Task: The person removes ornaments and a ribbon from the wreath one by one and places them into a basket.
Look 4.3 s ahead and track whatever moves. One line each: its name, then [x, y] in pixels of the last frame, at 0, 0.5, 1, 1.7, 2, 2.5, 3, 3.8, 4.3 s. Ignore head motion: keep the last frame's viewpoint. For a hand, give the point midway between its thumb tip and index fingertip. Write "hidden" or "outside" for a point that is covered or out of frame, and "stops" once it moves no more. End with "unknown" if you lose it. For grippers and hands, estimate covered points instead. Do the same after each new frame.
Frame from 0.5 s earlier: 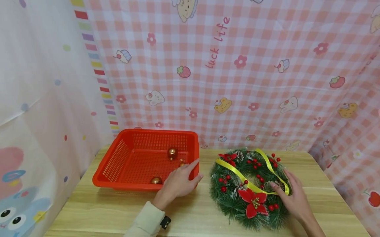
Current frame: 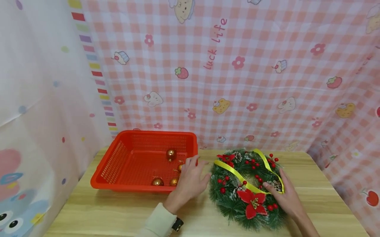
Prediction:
yellow satin ribbon: [261, 192] [261, 192] [261, 191] [264, 176] [260, 171] [237, 153] [201, 132] [136, 135] [136, 155]
left hand: [209, 166] [247, 176] [255, 185] [249, 167] [244, 158] [223, 146] [189, 130] [119, 117] [135, 130]

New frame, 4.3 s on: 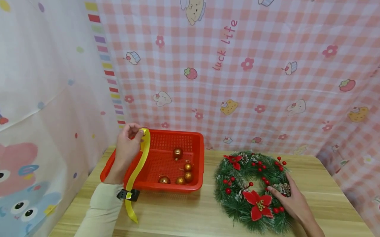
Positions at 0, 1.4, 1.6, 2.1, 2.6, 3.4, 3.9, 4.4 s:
yellow satin ribbon: [144, 153] [138, 179] [138, 179] [138, 179] [136, 179] [143, 163] [145, 158] [146, 159]
left hand: [144, 129] [142, 151] [136, 159] [128, 178] [133, 180] [142, 148] [148, 137] [151, 133]

